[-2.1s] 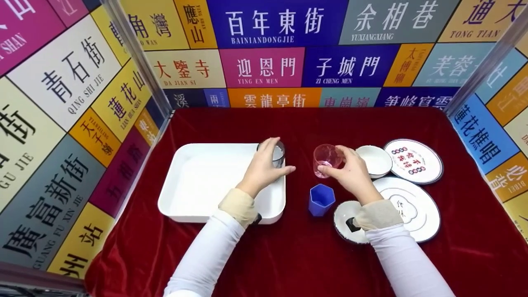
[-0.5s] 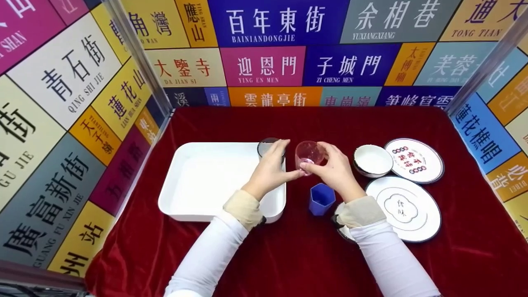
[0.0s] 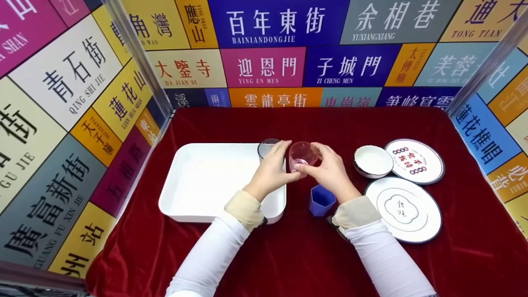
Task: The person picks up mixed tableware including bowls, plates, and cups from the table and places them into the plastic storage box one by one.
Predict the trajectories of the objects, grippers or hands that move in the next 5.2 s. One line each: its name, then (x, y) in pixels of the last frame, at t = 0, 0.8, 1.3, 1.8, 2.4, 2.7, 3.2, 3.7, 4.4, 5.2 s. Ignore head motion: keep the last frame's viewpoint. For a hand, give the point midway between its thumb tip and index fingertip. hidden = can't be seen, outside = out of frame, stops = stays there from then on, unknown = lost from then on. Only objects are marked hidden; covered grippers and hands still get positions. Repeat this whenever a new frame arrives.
translucent pink cup: (303, 158) (300, 158) (300, 159) (300, 157) (293, 151) (292, 148) (283, 142) (274, 140) (269, 140) (272, 148)
left hand: (303, 153) (304, 154) (304, 155) (303, 152) (301, 146) (300, 143) (292, 136) (283, 133) (278, 133) (280, 141)
right hand: (308, 151) (303, 153) (303, 154) (303, 152) (303, 155) (300, 161) (290, 176) (289, 181) (287, 187) (288, 186)

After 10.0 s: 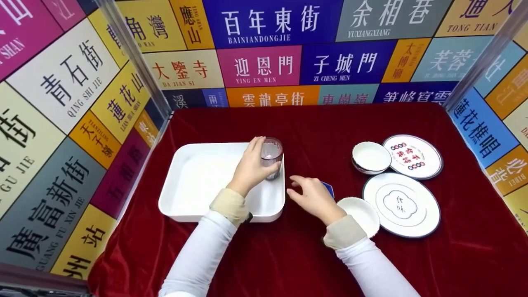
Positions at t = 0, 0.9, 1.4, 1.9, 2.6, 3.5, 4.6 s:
blue hexagonal cup: (328, 191) (328, 191) (328, 191) (321, 197) (321, 197) (317, 182) (307, 177)
left hand: (277, 146) (277, 148) (278, 148) (283, 150) (290, 155) (302, 163) (314, 171)
right hand: (294, 179) (309, 177) (317, 181) (322, 187) (324, 187) (321, 174) (310, 169)

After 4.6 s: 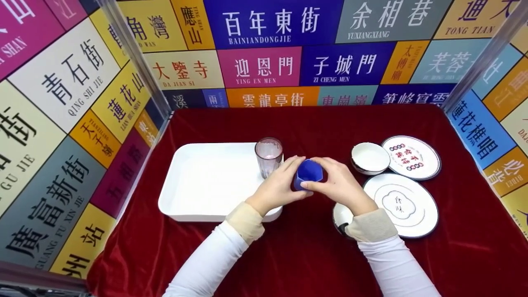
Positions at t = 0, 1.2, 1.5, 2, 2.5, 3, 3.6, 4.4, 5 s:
blue hexagonal cup: (308, 175) (303, 170) (298, 165) (292, 157) (289, 154) (285, 149) (268, 140) (266, 138) (269, 145)
left hand: (314, 171) (309, 166) (306, 159) (299, 152) (297, 148) (293, 143) (276, 133) (273, 130) (275, 139)
right hand: (310, 168) (308, 165) (309, 166) (303, 174) (294, 181) (288, 187) stops

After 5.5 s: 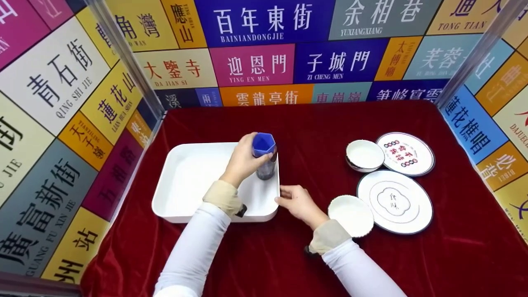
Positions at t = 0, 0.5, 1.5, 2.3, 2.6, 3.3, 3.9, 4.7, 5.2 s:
left hand: (269, 140) (270, 141) (269, 140) (275, 141) (277, 144) (280, 150) (283, 155) (286, 160) (286, 162)
right hand: (281, 189) (281, 189) (280, 188) (280, 188) (281, 187) (290, 178) (302, 172) (324, 165) (336, 164)

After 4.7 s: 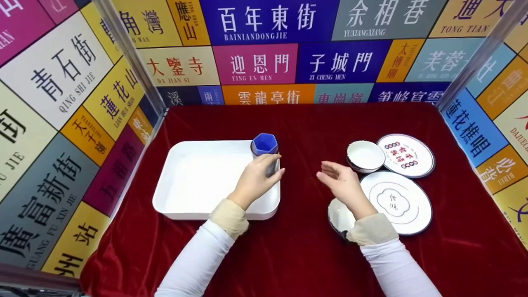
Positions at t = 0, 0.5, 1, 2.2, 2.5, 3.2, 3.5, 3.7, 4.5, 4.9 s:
right hand: (324, 165) (337, 163) (352, 166) (383, 174) (396, 176) (419, 179) (424, 181) (425, 183) (429, 197) (429, 195)

